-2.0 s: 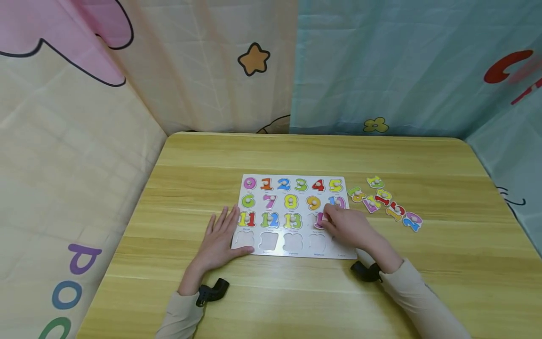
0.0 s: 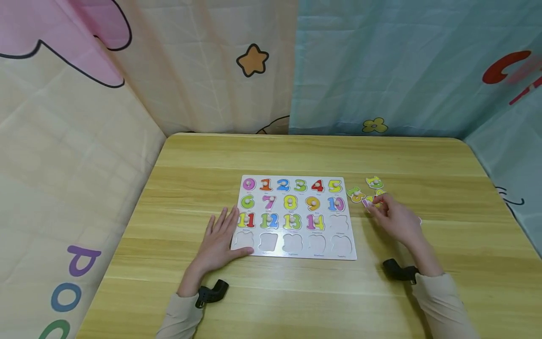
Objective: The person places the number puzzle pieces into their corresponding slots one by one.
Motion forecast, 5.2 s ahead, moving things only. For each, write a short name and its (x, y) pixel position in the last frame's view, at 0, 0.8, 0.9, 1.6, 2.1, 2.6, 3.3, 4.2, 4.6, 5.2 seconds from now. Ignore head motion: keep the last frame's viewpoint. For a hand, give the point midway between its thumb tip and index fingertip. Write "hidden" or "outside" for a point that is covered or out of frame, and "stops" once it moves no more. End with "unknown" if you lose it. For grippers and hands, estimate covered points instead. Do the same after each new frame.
orange and red number 15 puzzle piece: (394, 211) (392, 210) (392, 211) (338, 221) stops
green and orange number 16 puzzle piece: (356, 196) (356, 196) (356, 196) (356, 196) (356, 196) (356, 196) (356, 196) (355, 196) (350, 189) (278, 220)
right hand: (370, 208) (396, 213) (395, 213) (342, 224) (339, 226) (339, 226) (339, 225) (357, 197) (352, 193) (280, 223)

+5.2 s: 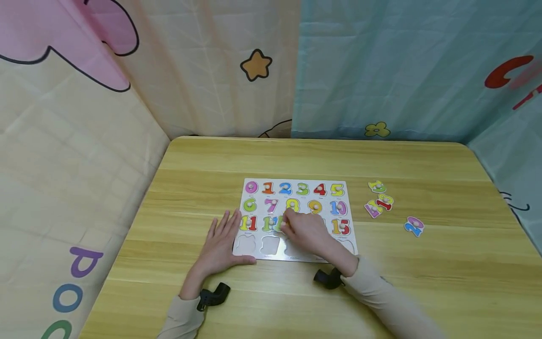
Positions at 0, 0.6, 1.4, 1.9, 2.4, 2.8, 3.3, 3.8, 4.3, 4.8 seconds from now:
green and orange number 16 puzzle piece: (280, 223) (248, 242) stops
yellow and pink number 17 puzzle piece: (373, 208) (373, 208) (373, 208) (373, 208) (373, 208) (372, 207) (371, 205) (366, 204) (320, 215) (279, 237)
right hand: (282, 227) (248, 245) (244, 246) (244, 246) (309, 206) (371, 202) (373, 211) (369, 207) (321, 219) (278, 240)

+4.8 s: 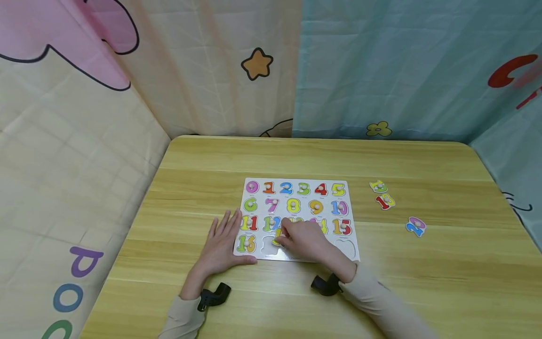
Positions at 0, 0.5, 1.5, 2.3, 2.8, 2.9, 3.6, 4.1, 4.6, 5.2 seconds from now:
yellow and pink number 17 puzzle piece: (280, 237) (270, 244) stops
red and yellow number 18 puzzle piece: (385, 202) (385, 202) (385, 202) (385, 202) (385, 202) (384, 201) (350, 208) (305, 236) (294, 245) (294, 246)
right hand: (279, 241) (267, 247) (271, 247) (367, 198) (388, 200) (387, 201) (354, 211) (307, 237) (295, 247) (292, 249)

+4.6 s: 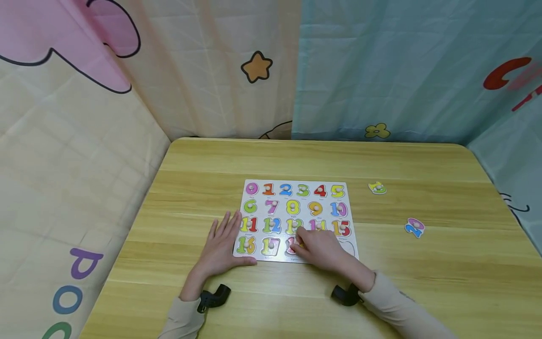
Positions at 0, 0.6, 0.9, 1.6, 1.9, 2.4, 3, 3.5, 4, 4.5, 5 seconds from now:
yellow and green number 19 puzzle piece: (377, 188) (377, 188) (377, 188) (377, 188) (377, 188) (377, 188) (377, 188) (376, 188) (354, 195) (321, 230) (318, 246)
right hand: (295, 248) (292, 250) (292, 250) (293, 251) (297, 247) (349, 194) (377, 187) (377, 188) (357, 196) (322, 231) (318, 250)

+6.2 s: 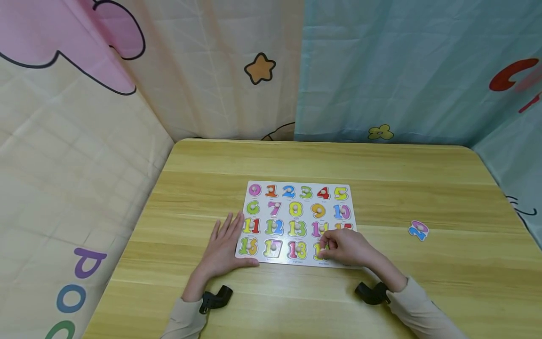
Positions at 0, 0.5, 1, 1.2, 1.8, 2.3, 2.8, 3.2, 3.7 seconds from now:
blue and pink number 20 puzzle piece: (418, 231) (418, 231) (418, 229) (418, 229) (418, 229) (370, 235) (346, 249) stops
right hand: (321, 255) (327, 252) (397, 222) (418, 225) (421, 229) (370, 236) (346, 251) (347, 255) (346, 257)

